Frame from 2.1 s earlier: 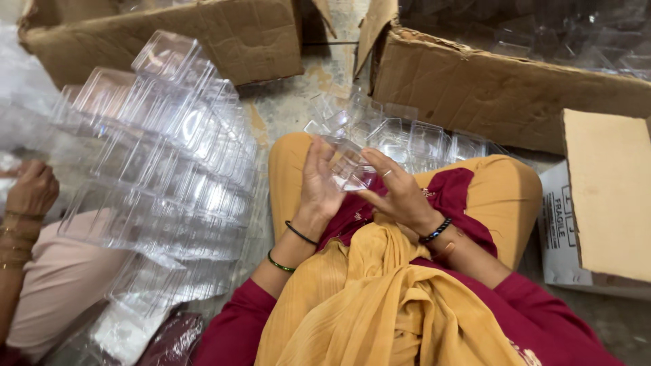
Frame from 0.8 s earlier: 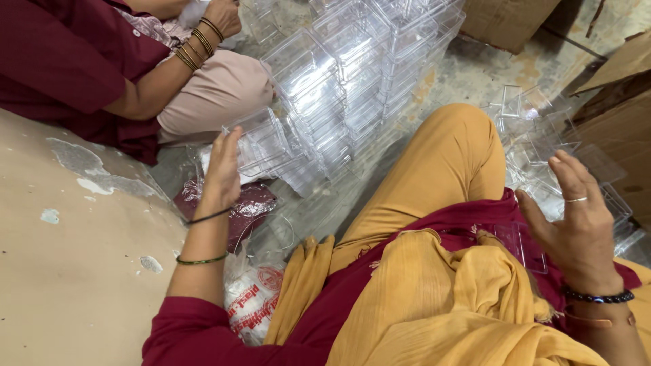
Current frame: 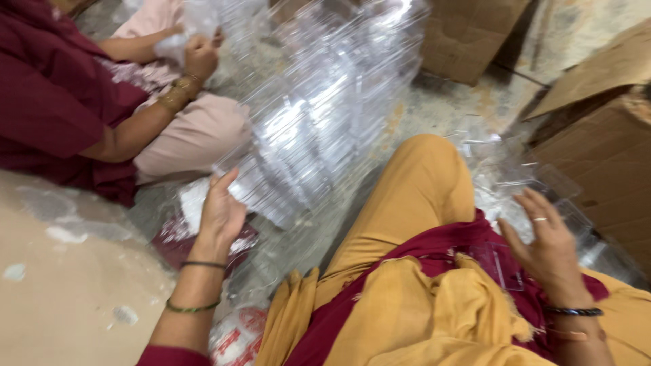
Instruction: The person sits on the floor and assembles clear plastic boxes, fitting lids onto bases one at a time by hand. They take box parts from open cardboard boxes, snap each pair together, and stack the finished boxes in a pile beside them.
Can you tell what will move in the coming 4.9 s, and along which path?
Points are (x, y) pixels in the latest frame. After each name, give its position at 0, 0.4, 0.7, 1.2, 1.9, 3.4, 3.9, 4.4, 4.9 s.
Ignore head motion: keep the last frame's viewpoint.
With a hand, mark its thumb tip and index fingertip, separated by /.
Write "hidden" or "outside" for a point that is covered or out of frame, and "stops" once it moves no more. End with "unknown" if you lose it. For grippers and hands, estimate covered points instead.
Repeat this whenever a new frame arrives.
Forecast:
clear plastic lid: (496, 264) (496, 264) (488, 259) (503, 225) (458, 195) (520, 227) (497, 233) (500, 230) (482, 200)
clear plastic box base: hidden hidden (521, 200) (521, 200) (525, 210) (505, 231) (494, 234) (495, 235) (473, 212)
right hand: (499, 223)/(517, 196) (504, 261)/(525, 242) (462, 277)/(466, 276) (495, 257)/(482, 249) (542, 223)/(554, 218) (497, 264)/(551, 228) (489, 274)/(529, 228) (492, 278)/(535, 236) (493, 256)/(504, 217)

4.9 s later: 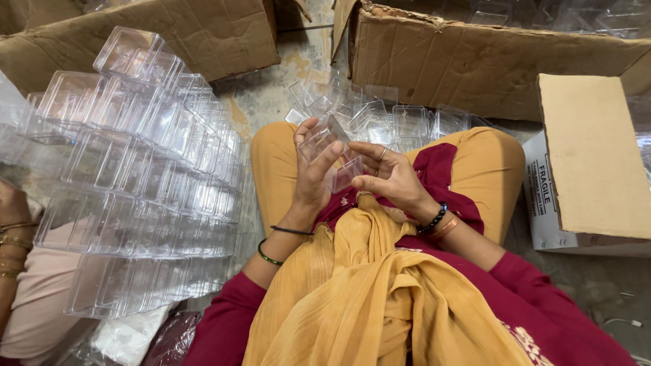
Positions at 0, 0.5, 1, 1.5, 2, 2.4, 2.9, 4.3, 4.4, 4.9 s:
clear plastic lid: (323, 147) (327, 158) (282, 217) (65, 304) (54, 290) stops
clear plastic box base: (334, 158) (336, 161) (294, 217) (82, 303) (68, 289) stops
clear plastic lid: hidden hidden hidden hidden hidden (342, 119) (310, 155) (322, 156) (321, 156) (318, 162)
clear plastic box base: hidden hidden hidden hidden hidden hidden (377, 99) (339, 159) (337, 160) (329, 158)
left hand: (335, 147)/(316, 121) (307, 137)/(317, 133) (290, 252)/(271, 177) (130, 284)/(53, 297) unknown
right hand: (358, 182)/(351, 146) (352, 189)/(359, 145) (328, 217)/(304, 182) (347, 155)/(343, 122) (394, 128)/(396, 116) (341, 111)/(341, 106) (377, 101)/(380, 87) (341, 189)/(345, 140) (342, 189)/(346, 140) (347, 195)/(335, 141)

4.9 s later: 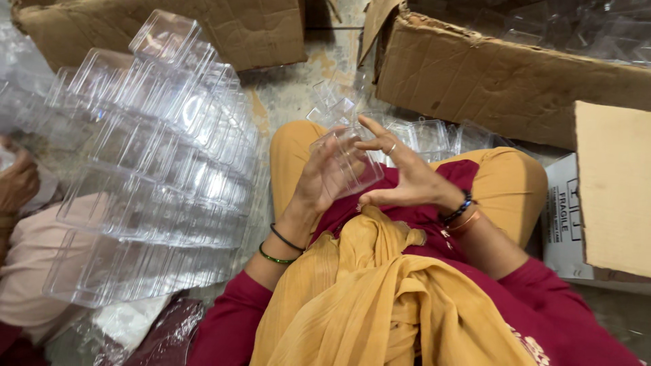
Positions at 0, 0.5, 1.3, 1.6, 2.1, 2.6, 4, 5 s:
clear plastic lid: (76, 266) (76, 266) (76, 266) (76, 266) (76, 266) (76, 266) (39, 275) (97, 261)
clear plastic box base: (90, 268) (90, 268) (90, 268) (90, 268) (90, 268) (90, 268) (56, 275) (107, 264)
clear plastic lid: (341, 165) (350, 159) (336, 162) (343, 180) (301, 242) (263, 266) stops
clear plastic box base: (352, 163) (367, 162) (344, 164) (351, 183) (309, 242) (267, 270) stops
stack of clear plastic boxes: (142, 270) (142, 270) (142, 270) (142, 270) (142, 270) (142, 270) (106, 274) (134, 270)
stack of clear plastic boxes: (148, 211) (148, 211) (148, 211) (148, 211) (148, 211) (148, 211) (148, 211) (211, 204)
left hand: (334, 147)/(345, 131) (370, 187)/(346, 126) (323, 136)/(336, 134) (337, 159)/(333, 154) (292, 238)/(307, 242) (273, 269)/(277, 274) (235, 268)/(200, 263) (248, 268)/(240, 279)
right hand: (366, 202)/(361, 146) (375, 196)/(372, 151) (353, 192)/(362, 147) (365, 202)/(360, 170) (348, 228)/(321, 213) (355, 212)/(341, 191) (343, 217)/(332, 199) (251, 240)/(249, 236)

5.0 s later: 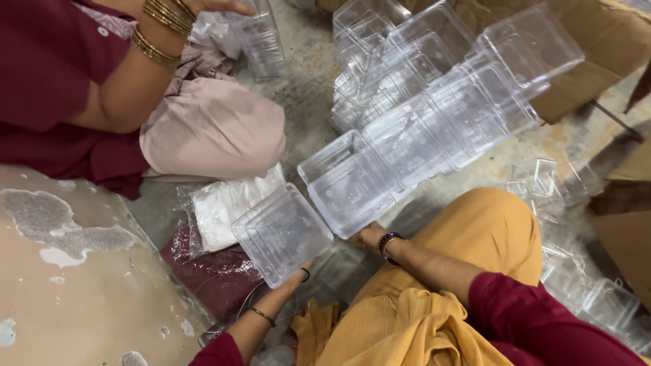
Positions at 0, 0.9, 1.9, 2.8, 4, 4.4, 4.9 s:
clear plastic lid: (282, 234) (267, 230) (272, 198) (287, 161) (286, 126) (272, 114) (287, 120)
clear plastic box base: (284, 238) (271, 233) (274, 203) (289, 167) (289, 133) (276, 122) (292, 128)
stack of clear plastic boxes: (285, 241) (275, 237) (279, 209) (292, 175) (295, 146) (287, 137) (300, 140)
stack of clear plastic boxes: (348, 188) (323, 159) (315, 122) (332, 78) stops
left hand: (320, 251)/(301, 246) (317, 240)/(302, 233) (315, 217)/(305, 208) (319, 206)/(307, 195) (323, 187)/(293, 166) (322, 196)/(302, 168) (364, 212)/(336, 164)
right hand: (344, 236)/(341, 226) (333, 226)/(332, 204) (329, 225)/(333, 187) (353, 244)/(349, 229) (362, 252)/(354, 238) (379, 251)/(373, 232) (428, 216)/(456, 174)

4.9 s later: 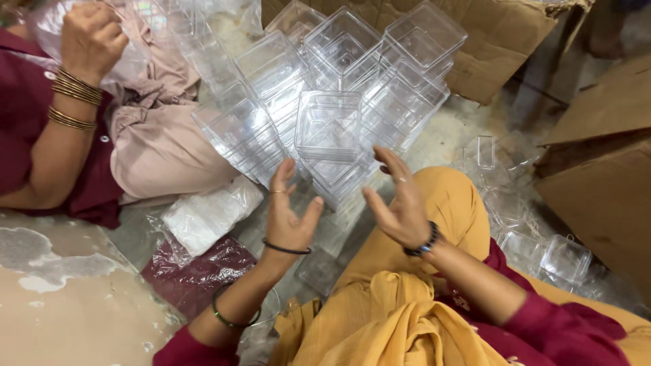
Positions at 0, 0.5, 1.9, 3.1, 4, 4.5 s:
stack of clear plastic boxes: (277, 81) (277, 81) (269, 68) (294, 90) (281, 101) (277, 103)
left hand: (317, 199)/(284, 160) (304, 182)/(274, 141) (231, 11)/(271, 48) (272, 43)/(288, 58) (240, 38)/(277, 73) (201, 25)/(262, 59)
right hand: (368, 192)/(382, 151) (377, 206)/(386, 174) (380, 213)/(372, 209) (357, 160)/(329, 125) (469, 91)/(489, 54) (489, 70)/(457, 51)

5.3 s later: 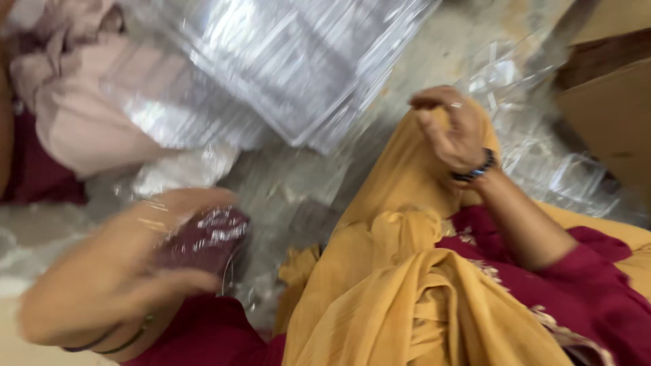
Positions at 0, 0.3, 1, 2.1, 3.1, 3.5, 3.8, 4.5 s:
clear plastic lid: (310, 221) (314, 218) (283, 153) (282, 154) (282, 154) (282, 154) (282, 154) hidden
clear plastic box base: (311, 224) (316, 223) (286, 156) (286, 157) (286, 157) (286, 157) (286, 157) hidden
left hand: (204, 277)/(214, 200) (316, 243)/(304, 211) (302, 191)/(270, 164) (325, 173)/(321, 165) (340, 157)/(334, 145) (293, 149)/(257, 143) (324, 171)/(298, 161) (470, 125)/(459, 64)
right hand: (420, 113)/(418, 99) (464, 150)/(469, 147) (498, 186)/(505, 178) (493, 192)/(497, 185) (474, 179)/(485, 176) (466, 177)/(478, 171) (510, 154)/(517, 151) (507, 172)/(546, 149)

